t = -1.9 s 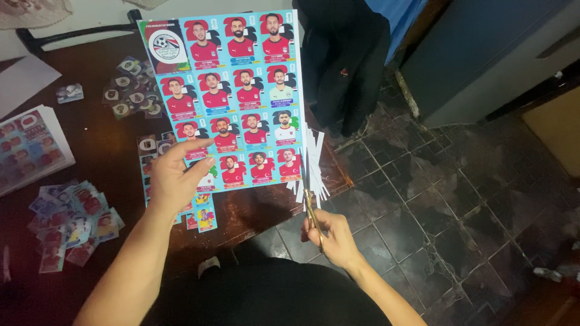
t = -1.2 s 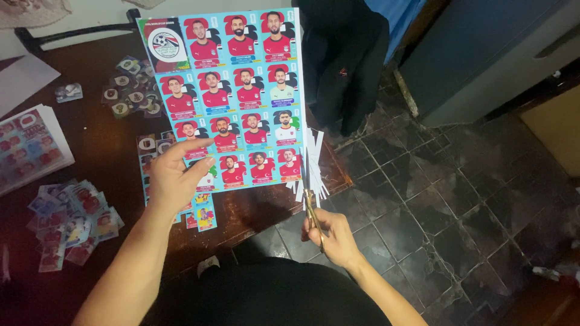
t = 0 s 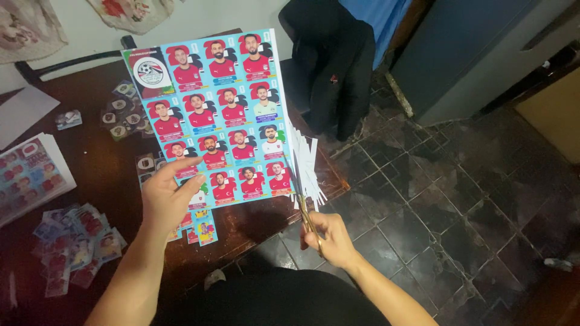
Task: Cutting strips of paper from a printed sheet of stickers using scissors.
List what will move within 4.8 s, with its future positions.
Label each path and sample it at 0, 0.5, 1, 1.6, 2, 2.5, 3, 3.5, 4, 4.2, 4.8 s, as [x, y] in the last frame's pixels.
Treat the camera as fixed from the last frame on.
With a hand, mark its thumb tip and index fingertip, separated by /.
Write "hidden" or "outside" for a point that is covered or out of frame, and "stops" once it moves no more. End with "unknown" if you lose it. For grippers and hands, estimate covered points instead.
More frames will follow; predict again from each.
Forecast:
gold-handled scissors: [301, 201] [301, 197] [303, 199] [302, 196] [306, 195] [307, 193] [308, 190] [314, 185] [316, 187] [318, 187] [322, 186]
blue soccer sticker sheet with team crest: [216, 121] [232, 143] [228, 141] [232, 151] [244, 161] [244, 160] [249, 171] [255, 178] [257, 178] [261, 180] [269, 185]
thin white paper strip: hidden hidden hidden hidden [306, 157] [307, 156] [310, 163] [316, 162] [317, 164] [320, 166] [323, 167]
left hand: [203, 178]/[199, 160] [211, 194]/[212, 175] [210, 195]/[208, 177] [210, 198]/[209, 181] [216, 208]/[217, 190] [218, 207]/[218, 188] [219, 211]/[219, 194] [224, 218]/[226, 202] [227, 217]/[229, 201] [231, 218]/[233, 202] [242, 220]/[244, 205]
right hand: [307, 238]/[306, 236] [300, 225]/[300, 230] [297, 228]/[300, 231] [295, 225]/[300, 228] [298, 215]/[299, 217] [299, 218]/[300, 220] [296, 212]/[302, 219] [304, 208]/[299, 202] [304, 206]/[303, 206] [305, 204]/[303, 204] [310, 200]/[309, 203]

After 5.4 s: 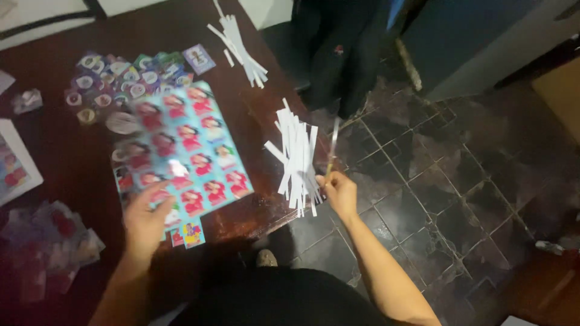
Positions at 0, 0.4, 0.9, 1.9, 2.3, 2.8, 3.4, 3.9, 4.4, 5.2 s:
gold-handled scissors: [331, 161] [283, 205] [210, 227] [186, 217] [181, 220] [184, 223] [193, 222] [199, 224] [190, 230] [178, 235]
blue soccer sticker sheet with team crest: [179, 156] [87, 141] [68, 112] [70, 121] [65, 123] [76, 125] [81, 130] [82, 133] [93, 145] [113, 172]
left hand: [173, 199]/[166, 182] [101, 194]/[84, 177] [78, 185]/[52, 160] [65, 193]/[42, 166] [61, 196]/[38, 167] [69, 198]/[48, 169] [74, 200]/[55, 173] [79, 202]/[60, 176] [85, 213]/[71, 187] [95, 232]/[91, 205]
right hand: [318, 178]/[325, 189] [282, 227]/[289, 229] [209, 273]/[222, 260] [177, 269]/[196, 251] [172, 274]/[193, 252] [175, 276]/[193, 254] [186, 270]/[202, 260] [194, 266]/[206, 266] [195, 272]/[205, 272] [196, 269]/[202, 270]

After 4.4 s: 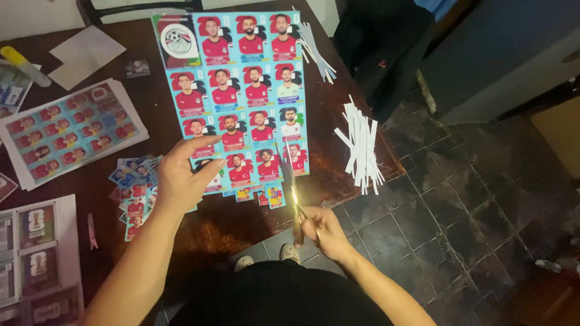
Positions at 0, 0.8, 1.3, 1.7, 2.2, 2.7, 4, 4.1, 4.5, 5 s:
gold-handled scissors: [294, 192] [286, 194] [292, 193] [292, 196] [291, 197] [295, 187] [302, 178] stops
blue soccer sticker sheet with team crest: [241, 107] [240, 134] [250, 142] [249, 142] [247, 143] [257, 161] [266, 179] [266, 180] [259, 180] [255, 184]
left hand: [222, 163]/[217, 139] [219, 183]/[217, 160] [231, 192]/[225, 161] [231, 191]/[224, 161] [230, 193]/[223, 163] [236, 208]/[232, 178] [241, 222]/[240, 192] stops
right hand: [304, 225]/[300, 231] [310, 220]/[299, 229] [294, 227]/[290, 227] [288, 225]/[292, 230] [286, 225]/[289, 227] [293, 216]/[291, 218] [294, 205]/[295, 211] [294, 206]/[292, 208] [293, 206]/[292, 210] [289, 205]/[293, 213]

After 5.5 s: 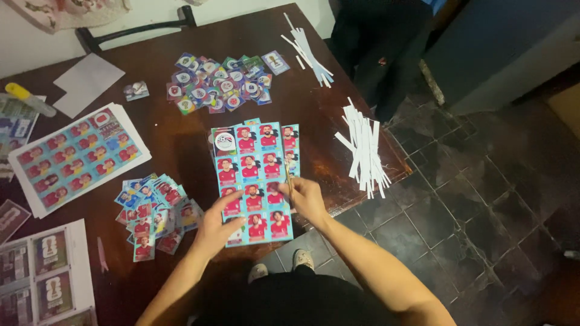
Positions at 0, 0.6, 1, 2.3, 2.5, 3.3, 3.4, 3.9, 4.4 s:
gold-handled scissors: [288, 176] [283, 213] [288, 199] [287, 195] [288, 197] [280, 191] [280, 189] [285, 196] [286, 197]
blue soccer sticker sheet with team crest: [252, 184] [204, 108] [238, 109] [244, 110] [243, 110] [239, 117] [242, 122] [250, 143] [250, 139]
left hand: [244, 221]/[242, 193] [213, 158]/[196, 126] [240, 160]/[227, 124] [245, 164]/[233, 126] [244, 164]/[231, 128] [237, 170]/[227, 134] [238, 174]/[228, 137] [250, 192]/[239, 158] [252, 190]/[242, 158]
right hand: [281, 186]/[284, 193] [293, 246]/[296, 247] [295, 231]/[291, 230] [293, 234]/[293, 232] [290, 233]/[293, 233] [297, 227]/[292, 230] [301, 223]/[291, 229] [286, 231]/[287, 228] [284, 226]/[291, 230]

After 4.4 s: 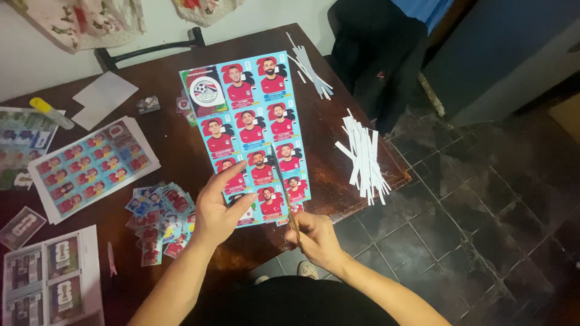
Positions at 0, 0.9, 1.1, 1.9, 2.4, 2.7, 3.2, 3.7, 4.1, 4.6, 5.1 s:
gold-handled scissors: [288, 204] [279, 210] [285, 207] [291, 212] [291, 207] [293, 197] [296, 196] [299, 197] [299, 198] [296, 188] [287, 179]
blue soccer sticker sheet with team crest: [253, 147] [243, 171] [258, 182] [265, 188] [264, 189] [268, 201] [266, 205] [267, 206] [268, 207] [271, 200] [232, 162]
sticker strip with red jerseys: hidden hidden [290, 176] [295, 177] [294, 177] [303, 183] [306, 178] [303, 169] [303, 168] [298, 172] [291, 191]
left hand: [254, 196]/[245, 164] [229, 183]/[216, 152] [242, 193]/[234, 161] [248, 196]/[242, 165] [249, 200]/[243, 168] [256, 207]/[254, 174] [260, 210]/[259, 178] [261, 210]/[260, 178] [262, 211]/[261, 179] [265, 224]/[264, 193] [233, 201]/[226, 175]
right hand: [286, 232]/[292, 236] [285, 247]/[294, 245] [283, 242]/[295, 238] [285, 237]/[293, 241] [288, 240]/[291, 243] [292, 228]/[291, 226] [293, 223]/[291, 224] [292, 223]/[292, 223] [292, 224]/[296, 228] [286, 202]/[282, 204] [279, 193]/[286, 201]

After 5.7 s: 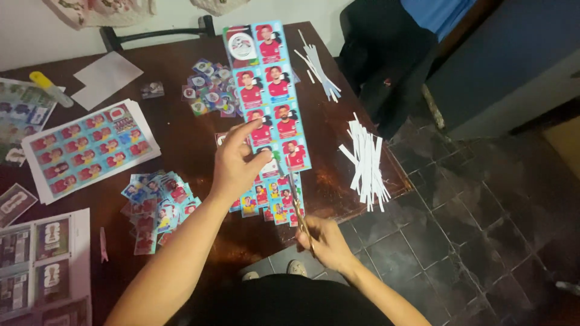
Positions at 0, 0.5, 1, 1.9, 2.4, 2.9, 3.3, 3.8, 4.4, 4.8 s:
blue soccer sticker sheet with team crest: [269, 104] [288, 108] [290, 110] [290, 108] [290, 107] [290, 108] [290, 109] [283, 106] [285, 120] [290, 136]
left hand: [267, 153]/[259, 121] [282, 162]/[277, 126] [283, 165]/[278, 127] [283, 164]/[278, 126] [282, 163]/[278, 126] [282, 163]/[278, 127] [281, 164]/[277, 129] [280, 163]/[274, 128] [278, 173]/[273, 138] [284, 190]/[277, 148]
right hand: [296, 236]/[300, 240] [303, 235]/[303, 239] [302, 236]/[303, 238] [304, 236]/[301, 236] [304, 236]/[302, 235] [303, 237]/[300, 234] [301, 239]/[301, 238] [295, 236]/[300, 240] [308, 236]/[300, 235] [295, 233]/[295, 232]

